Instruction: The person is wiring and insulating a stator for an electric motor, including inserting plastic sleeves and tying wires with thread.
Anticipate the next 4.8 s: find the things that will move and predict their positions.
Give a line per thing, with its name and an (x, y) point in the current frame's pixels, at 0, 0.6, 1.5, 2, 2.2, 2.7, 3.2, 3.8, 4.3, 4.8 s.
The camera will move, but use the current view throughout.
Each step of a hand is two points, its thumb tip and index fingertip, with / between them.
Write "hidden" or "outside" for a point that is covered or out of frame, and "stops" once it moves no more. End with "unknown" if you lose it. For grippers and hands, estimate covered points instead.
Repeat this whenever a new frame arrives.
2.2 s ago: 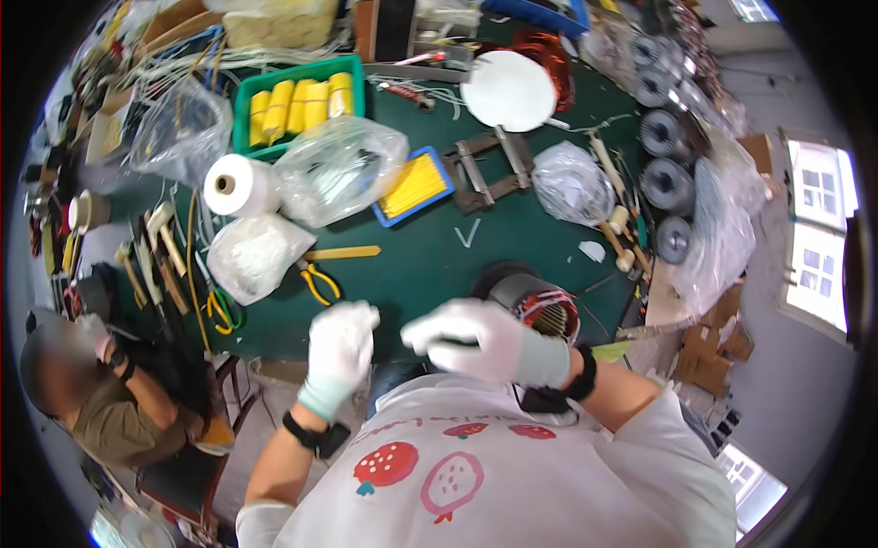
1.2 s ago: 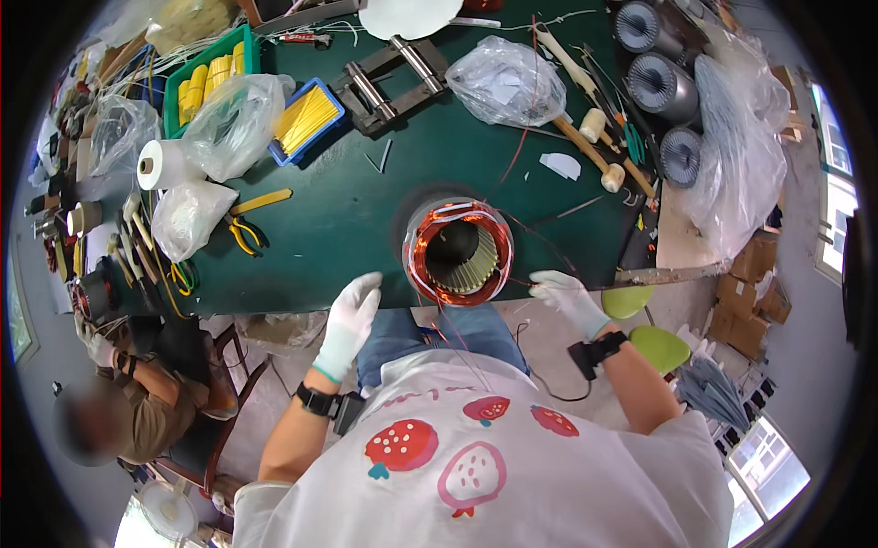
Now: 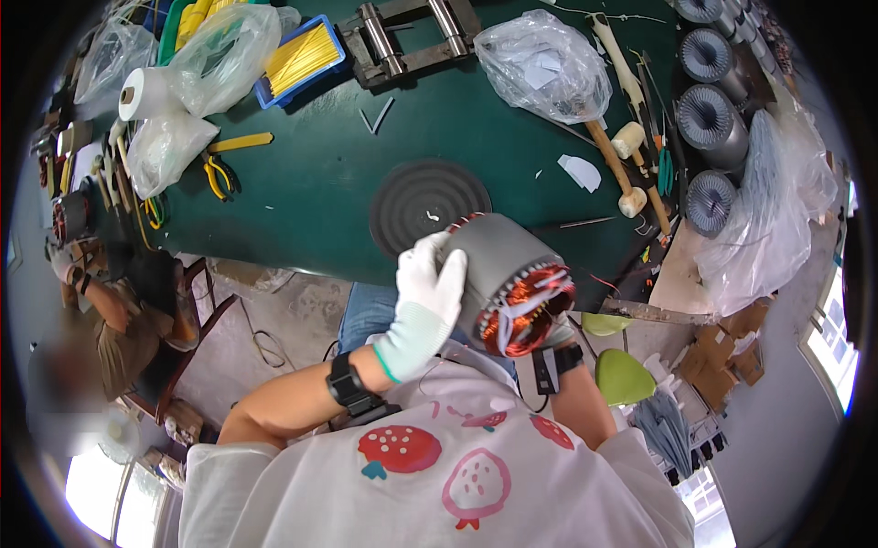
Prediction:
stator with copper windings: (505, 285) (543, 288) (556, 306) (528, 300) (524, 300) (532, 295) (539, 291) (542, 288) (517, 275) (489, 247)
white round pad: hidden hidden hidden outside outside (421, 151) (435, 208) (430, 200) stops
left hand: (458, 258)/(448, 238) (499, 248)/(493, 245) (310, 231)/(290, 208) outside outside (421, 216)/(433, 199) (440, 273)/(461, 255) (513, 240)/(503, 226) (451, 234)/(450, 221) (375, 245)/(381, 232)
right hand: (555, 271)/(510, 266) (580, 282)/(560, 272) (590, 324)/(563, 324) (573, 287)/(558, 278) (572, 288)/(558, 274) (571, 286)/(554, 278) (577, 284)/(557, 278) (585, 282)/(563, 273) (564, 255)/(541, 246) (511, 210)/(507, 193)

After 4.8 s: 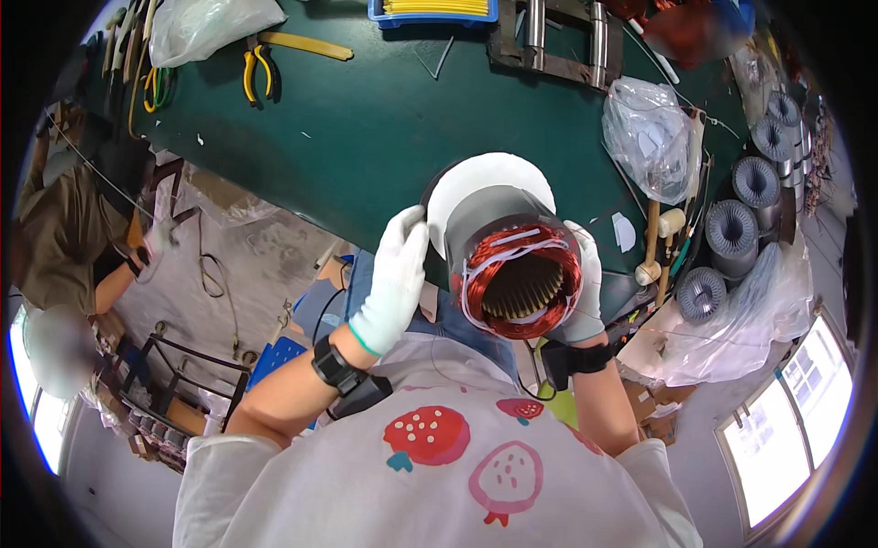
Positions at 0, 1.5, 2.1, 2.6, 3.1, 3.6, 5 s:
white round pad: (487, 185) (484, 183) (468, 180) stops
left hand: (427, 229)/(428, 214) (430, 225)/(414, 230) (442, 207)/(447, 193) (402, 204)/(406, 187) (265, 430)/(263, 426) (288, 337)/(280, 326) (336, 164)/(344, 152)
right hand: (558, 244)/(557, 224) (557, 249)/(541, 234) (554, 253)/(534, 239) (560, 257)/(541, 244) (491, 375)/(493, 365) (448, 363)/(452, 359) (432, 300)/(430, 302)

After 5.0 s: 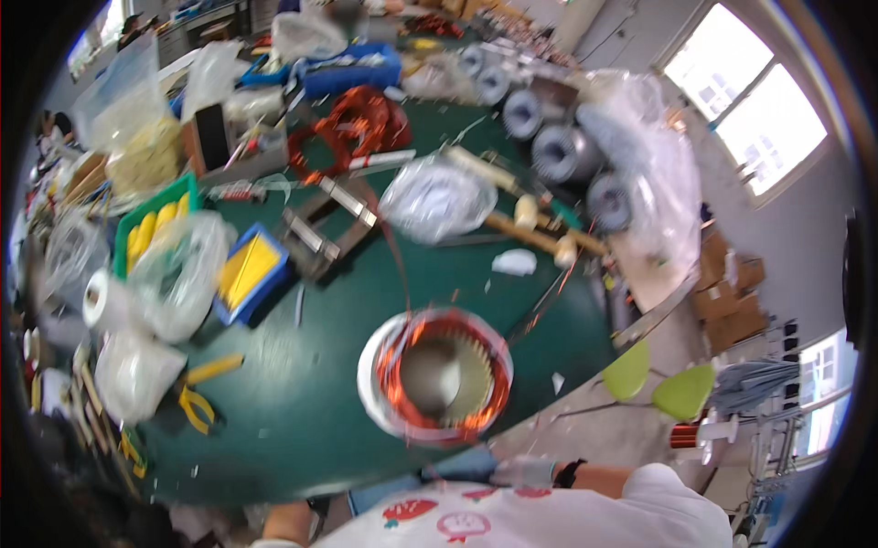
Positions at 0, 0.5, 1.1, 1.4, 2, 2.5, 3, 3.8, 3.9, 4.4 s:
stator with copper windings: (442, 375) (442, 375) (420, 366) (395, 371) (342, 491) (352, 483) (333, 525) (349, 508) stops
translucent white insulating sleeve: hidden hidden hidden hidden hidden hidden hidden (77, 370) (95, 360) (91, 358)
left hand: (330, 465)/(328, 452) (387, 510)/(394, 499) (352, 373)/(363, 355) (327, 377)/(336, 362) (478, 464)/(478, 465) (91, 353)/(85, 341) (123, 368)/(126, 360) (116, 362)/(112, 345) (150, 364)/(161, 334) (117, 345)/(132, 305)
right hand: (496, 472)/(498, 475) (506, 456)/(494, 456) (477, 326)/(451, 345) (459, 356)/(442, 350) (464, 425)/(442, 402) (430, 441)/(385, 416) (373, 439)/(347, 434) (346, 422)/(312, 396) (353, 425)/(318, 404) (356, 433)/(319, 413)

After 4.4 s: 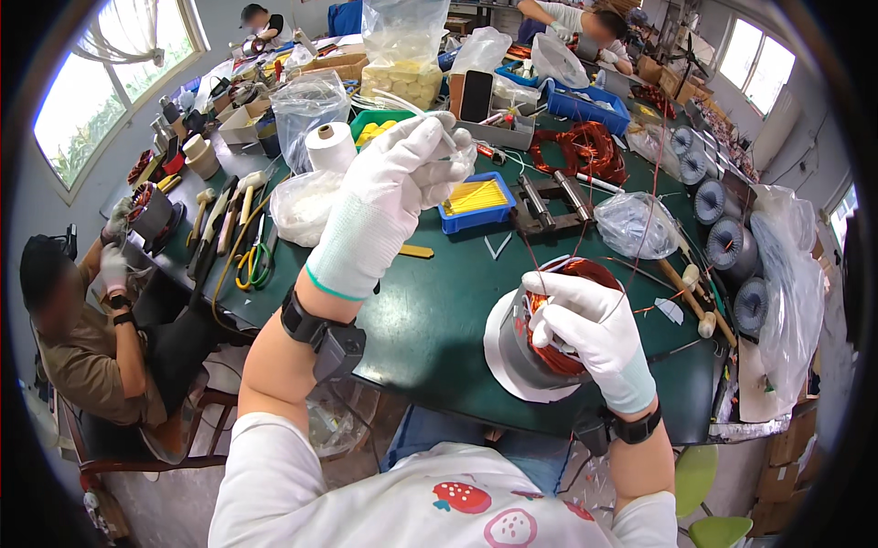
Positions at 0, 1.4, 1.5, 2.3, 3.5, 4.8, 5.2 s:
stator with copper windings: (557, 326) (560, 324) (562, 323) (582, 335) (552, 328) (566, 321) (566, 321)
translucent white insulating sleeve: (406, 107) (530, 251) (540, 254) (545, 276) stops
translucent white insulating sleeve: hidden hidden hidden (454, 89) (537, 164) (551, 268) (551, 268)
left hand: (426, 123)/(446, 118) (524, 303)/(528, 295) (517, 301)/(522, 293) (495, 113)/(530, 125) (534, 100)/(560, 153) (394, 153)/(391, 156) (336, 212)/(337, 193)
right hand: (551, 311)/(528, 284) (560, 301)/(558, 279) (565, 301)/(563, 289) (595, 365)/(571, 312) (582, 335)/(573, 323) (579, 530)/(568, 523) outside

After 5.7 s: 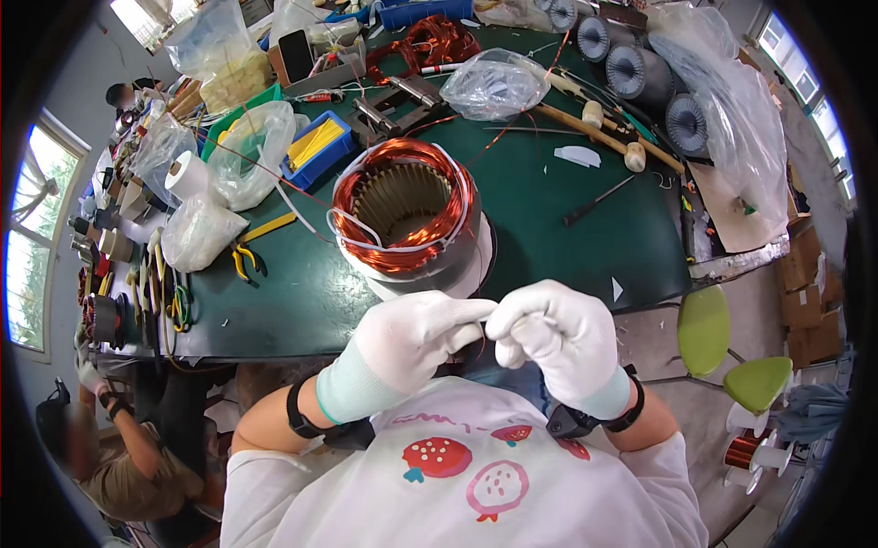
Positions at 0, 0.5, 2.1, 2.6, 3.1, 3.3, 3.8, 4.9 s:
translucent white insulating sleeve: (486, 321) (361, 44) outside hidden hidden hidden hidden (215, 11)
left hand: (471, 335)/(483, 321) (375, 119)/(420, 108) outside unknown
right hand: (508, 329)/(480, 315) (490, 118)/(468, 113) (587, 8)/outside (424, 117)/(385, 55) (473, 80)/(446, 19) (466, 78)/(432, 17) (464, 87)/(431, 24) (401, 103)/(380, 86)

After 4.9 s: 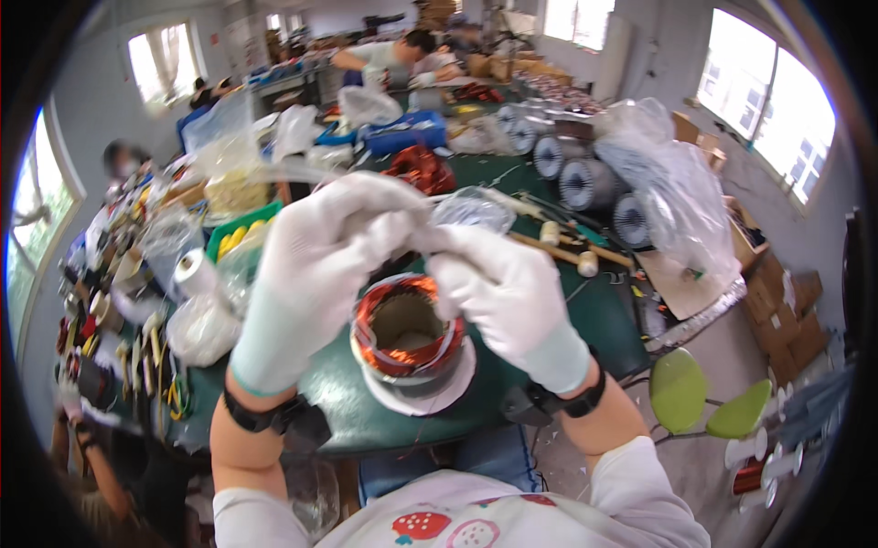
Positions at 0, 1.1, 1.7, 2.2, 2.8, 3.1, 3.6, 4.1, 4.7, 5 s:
translucent white insulating sleeve: (316, 174) (458, 271) (459, 280) stops
translucent white insulating sleeve: hidden hidden (471, 371) (497, 359) (563, 425) (547, 281) (348, 247) (309, 272) (332, 239) (359, 294)
left hand: (399, 205)/(409, 213) (430, 316)/(439, 315) (433, 372)/(443, 359) (412, 362)/(420, 347) (517, 402)/(533, 383) (475, 298)/(476, 292) (408, 284)/(418, 271) (385, 286)/(397, 273) (405, 292)/(408, 282) (442, 323)/(449, 310)
right hand: (436, 269)/(418, 252) (483, 317)/(478, 297) (525, 382)/(501, 370) (483, 316)/(472, 313) (522, 263)/(504, 250) (507, 287)/(494, 267) (464, 335)/(455, 311) (459, 336)/(445, 318) (465, 335)/(450, 318) (469, 340)/(457, 317)

